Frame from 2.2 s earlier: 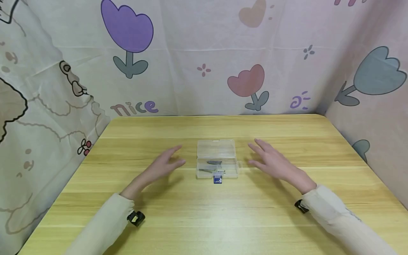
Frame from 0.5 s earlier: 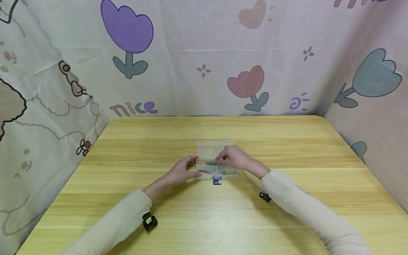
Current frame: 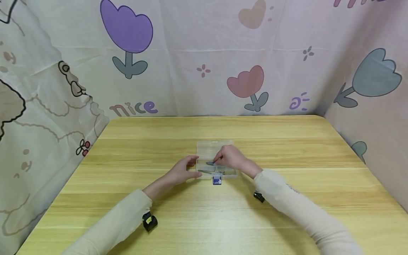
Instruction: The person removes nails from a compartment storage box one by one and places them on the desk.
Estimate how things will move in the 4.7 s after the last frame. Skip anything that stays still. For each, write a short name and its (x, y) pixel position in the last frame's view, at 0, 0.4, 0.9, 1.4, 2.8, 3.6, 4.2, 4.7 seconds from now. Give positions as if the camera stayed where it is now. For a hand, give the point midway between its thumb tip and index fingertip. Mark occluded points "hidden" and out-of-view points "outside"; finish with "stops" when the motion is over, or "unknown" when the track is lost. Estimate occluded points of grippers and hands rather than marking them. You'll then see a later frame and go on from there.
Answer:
thin silver nail: hidden hidden hidden hidden (214, 166) (215, 161) (221, 154) (229, 145)
right hand: (210, 165) (209, 167) (210, 167) (210, 167) (209, 167) (209, 162) (214, 157) (227, 147)

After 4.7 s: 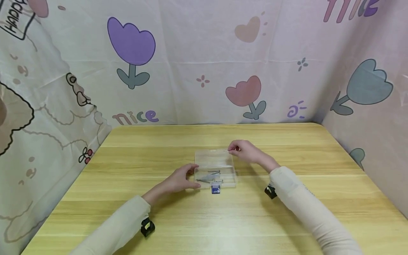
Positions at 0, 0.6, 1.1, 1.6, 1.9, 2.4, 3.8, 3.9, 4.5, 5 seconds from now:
thin silver nail: (228, 151) (241, 149) (241, 151) (241, 152) (241, 152) (241, 152) hidden hidden (242, 153) (242, 153)
right hand: (226, 153) (239, 151) (239, 152) (238, 153) (238, 154) (238, 154) (223, 161) (221, 163) (214, 172) (212, 173)

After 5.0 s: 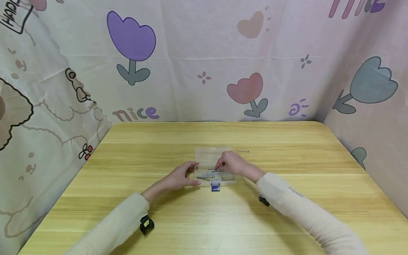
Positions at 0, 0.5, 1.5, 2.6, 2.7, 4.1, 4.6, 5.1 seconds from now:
thin silver nail: (214, 171) (214, 170) (215, 171) (215, 171) (215, 170) (220, 156) (232, 149) (242, 150)
right hand: (213, 172) (210, 172) (209, 172) (209, 172) (209, 172) (217, 157) (229, 151) (240, 152)

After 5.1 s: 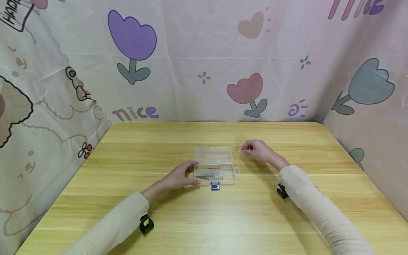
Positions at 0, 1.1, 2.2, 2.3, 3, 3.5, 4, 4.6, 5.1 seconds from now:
right hand: (240, 152) (239, 157) (239, 156) (239, 157) (239, 156) (240, 156) (241, 155) (242, 151) (228, 161)

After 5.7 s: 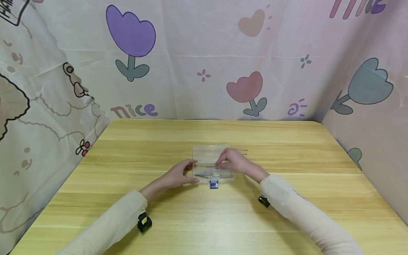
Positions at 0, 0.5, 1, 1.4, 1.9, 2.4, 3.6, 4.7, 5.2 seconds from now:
thin silver nail: (212, 166) (212, 166) (213, 168) (214, 168) (217, 168) (220, 168) (220, 167) (240, 149) (242, 157)
right hand: (213, 167) (210, 169) (212, 170) (212, 169) (212, 169) (212, 169) (213, 169) (238, 152) (241, 159)

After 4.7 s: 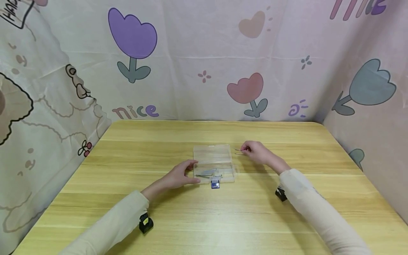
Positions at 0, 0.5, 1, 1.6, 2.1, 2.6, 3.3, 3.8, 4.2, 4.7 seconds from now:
thin silver nail: (241, 150) (242, 157) (242, 158) (242, 159) (241, 159) (242, 159) hidden hidden hidden hidden
right hand: (239, 153) (242, 159) (241, 160) (240, 160) (241, 160) (241, 160) (232, 160) (220, 165) (213, 167) (210, 168)

